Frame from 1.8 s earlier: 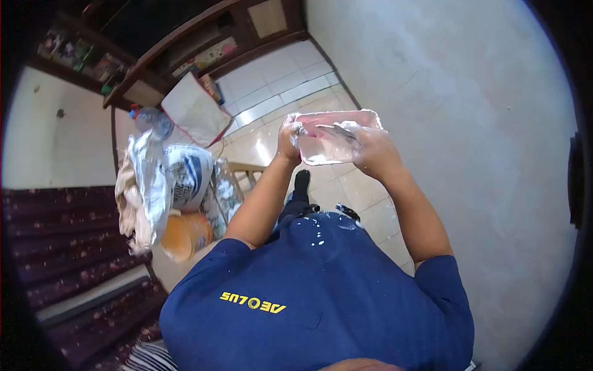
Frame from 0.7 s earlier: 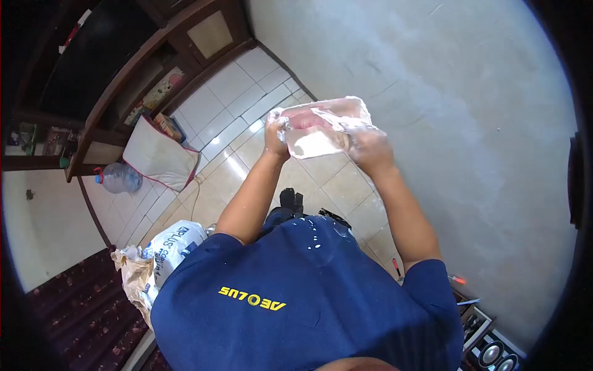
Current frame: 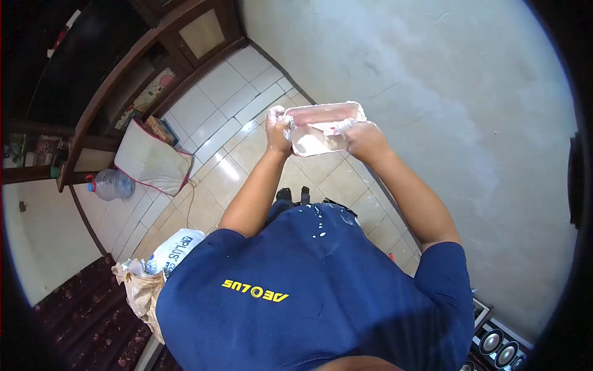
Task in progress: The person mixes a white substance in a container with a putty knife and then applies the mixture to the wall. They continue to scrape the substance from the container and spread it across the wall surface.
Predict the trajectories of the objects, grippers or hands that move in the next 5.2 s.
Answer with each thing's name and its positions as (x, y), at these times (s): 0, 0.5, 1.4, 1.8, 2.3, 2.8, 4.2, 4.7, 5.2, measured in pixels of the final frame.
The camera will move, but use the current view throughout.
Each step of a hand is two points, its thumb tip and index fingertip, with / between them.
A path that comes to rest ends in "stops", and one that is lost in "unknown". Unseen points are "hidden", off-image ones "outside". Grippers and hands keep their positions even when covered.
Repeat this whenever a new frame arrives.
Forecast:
pink rectangular plastic container: (324, 128) (321, 129) (322, 142) (324, 146) (330, 145) (328, 147) (333, 153) (352, 168) (410, 201)
putty knife: (333, 129) (327, 132) (335, 144) (319, 151) (320, 155) (313, 156) (320, 160) (337, 179) (415, 217)
left hand: (288, 119)/(286, 111) (289, 119)/(284, 110) (289, 128)/(284, 118) (291, 134)/(287, 124) (296, 131)/(296, 120) (295, 130)/(295, 121) (303, 132)/(301, 123) (321, 148)/(317, 137) (390, 184)/(386, 170)
right hand: (349, 139)/(345, 136) (341, 140)/(342, 136) (346, 155)/(345, 148) (330, 160)/(333, 154) (336, 162)/(337, 160) (330, 162)/(330, 159) (338, 170)/(334, 162) (359, 188)/(355, 182) (429, 226)/(425, 218)

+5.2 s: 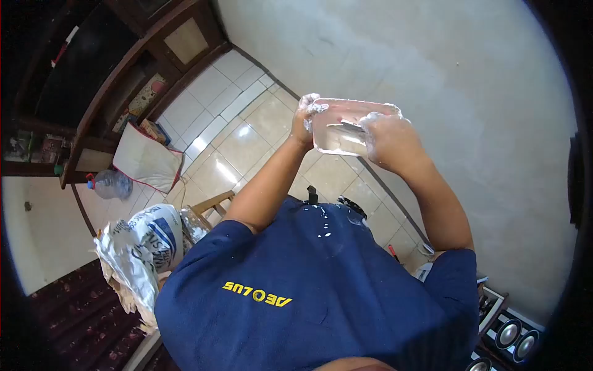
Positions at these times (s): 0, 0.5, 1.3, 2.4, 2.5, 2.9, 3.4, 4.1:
pink rectangular plastic container: (355, 127) (412, 166) (422, 178) (425, 182) (423, 179) (424, 180) (422, 174) (424, 175)
putty knife: (351, 131) (407, 182) (420, 192) (421, 201) (425, 196) (421, 204) (424, 184) (426, 185)
left hand: (321, 107)/(319, 97) (388, 146)/(386, 135) (410, 154)/(406, 141) (407, 161)/(403, 145) (404, 160)/(400, 142) (404, 163)/(399, 143) (397, 160)/(393, 145) (403, 160)/(395, 146)
right hand: (373, 140)/(366, 132) (427, 188)/(422, 181) (440, 196)/(436, 189) (441, 204)/(437, 199) (446, 204)/(440, 197) (441, 206)/(436, 202) (444, 188)/(441, 184) (446, 190)/(441, 184)

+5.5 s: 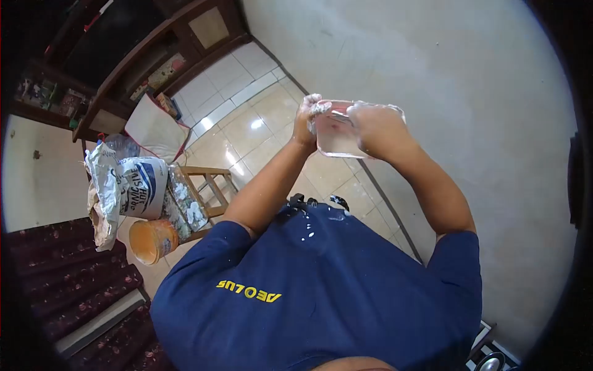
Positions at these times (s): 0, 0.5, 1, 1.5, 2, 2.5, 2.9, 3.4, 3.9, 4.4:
pink rectangular plastic container: (356, 129) (315, 104) (292, 84) (282, 78) (278, 81) (275, 76) (272, 77) (267, 77) (261, 79) (262, 78)
putty knife: (341, 117) (300, 97) (278, 77) (259, 76) (257, 85) (264, 59) (248, 77) (253, 80) (255, 81) (252, 69)
left hand: (322, 107)/(319, 98) (280, 81)/(282, 75) (261, 70)/(264, 65) (255, 62)/(257, 58) (255, 63)/(257, 57) (250, 60)/(252, 57) (245, 62)/(248, 58) (244, 62)/(246, 58) (239, 61)/(242, 57) (233, 64)/(237, 59)
right hand: (363, 129)/(362, 123) (317, 95)/(315, 90) (291, 83)/(290, 79) (270, 81)/(268, 76) (274, 87)/(269, 83) (275, 60)/(276, 55) (262, 79)/(259, 76) (266, 80)/(266, 74) (269, 78)/(269, 73) (264, 70)/(263, 61)

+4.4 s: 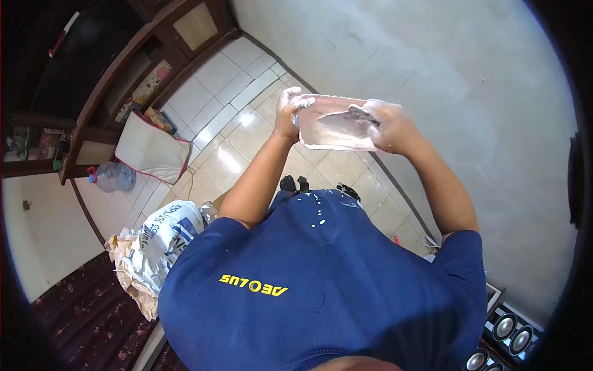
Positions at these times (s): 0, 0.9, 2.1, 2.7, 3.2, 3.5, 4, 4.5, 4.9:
pink rectangular plastic container: (344, 122) (334, 123) (337, 140) (346, 144) (351, 143) (352, 137) (349, 140) (346, 137) (347, 131)
putty knife: (350, 122) (350, 139) (343, 143) (353, 145) (367, 141) (373, 137) (352, 141) (350, 136) (367, 126)
left hand: (303, 100)/(301, 89) (296, 100)/(295, 90) (308, 115)/(307, 102) (319, 120)/(311, 106) (322, 121)/(316, 109) (322, 117)/(315, 104) (322, 117)/(310, 103) (315, 117)/(308, 105) (315, 114)/(309, 102)
right hand: (370, 127)/(365, 114) (369, 139)/(366, 129) (356, 148)/(352, 140) (357, 155)/(359, 154) (373, 150)/(373, 145) (377, 146)/(379, 138) (356, 150)/(359, 150) (355, 148)/(355, 141) (374, 135)/(377, 133)

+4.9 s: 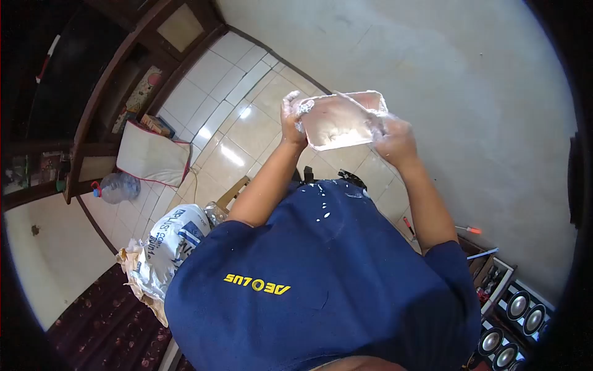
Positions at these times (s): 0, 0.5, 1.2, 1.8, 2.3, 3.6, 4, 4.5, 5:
pink rectangular plastic container: (343, 121) (337, 120) (340, 123) (344, 117) (342, 116) (358, 128) (358, 127) (346, 124) (361, 128)
putty knife: (363, 114) (351, 121) (346, 123) (362, 115) (356, 115) (350, 135) (355, 128) (347, 130) (364, 132)
left hand: (307, 106)/(300, 94) (301, 106)/(294, 93) (309, 103)/(296, 89) (308, 99)/(297, 84) (305, 98)/(292, 86) (320, 110)/(312, 89) (323, 110)/(317, 89) (313, 105)/(307, 87) (331, 107)/(328, 89)
right hand: (371, 123)/(374, 120) (359, 130)/(358, 123) (355, 134)/(352, 125) (371, 123)/(369, 117) (363, 125)/(361, 120) (369, 148)/(366, 142) (374, 132)/(375, 126) (358, 136)/(367, 132) (371, 136)/(379, 132)

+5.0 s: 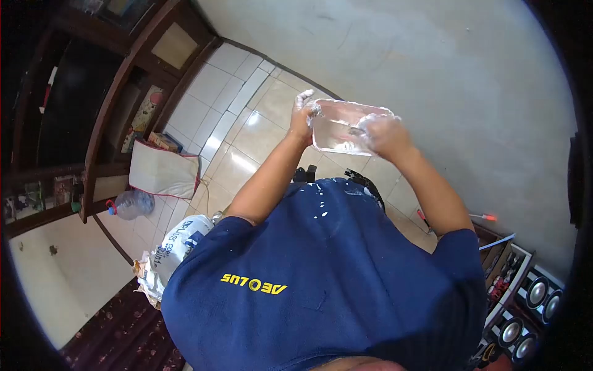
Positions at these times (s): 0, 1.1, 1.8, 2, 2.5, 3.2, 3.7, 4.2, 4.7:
pink rectangular plastic container: (349, 127) (444, 149) (450, 160) (451, 163) (445, 162) (400, 140) (377, 124) (366, 122) (358, 108)
putty knife: (350, 131) (451, 150) (456, 177) (471, 167) (462, 179) (431, 143) (402, 127) (381, 138) (379, 128)
left hand: (316, 110)/(312, 92) (427, 126)/(425, 114) (436, 140)/(431, 129) (437, 143)/(433, 130) (429, 143)/(428, 135) (374, 123)/(369, 112) (353, 110)/(337, 94) (337, 108)/(326, 92) (327, 101)/(318, 90)
right hand: (358, 134)/(366, 128) (460, 158)/(460, 156) (463, 179)/(464, 176) (475, 174)/(476, 169) (465, 185)/(468, 177) (442, 146)/(441, 144) (411, 145)/(404, 137) (399, 136)/(391, 130) (396, 133)/(397, 125)

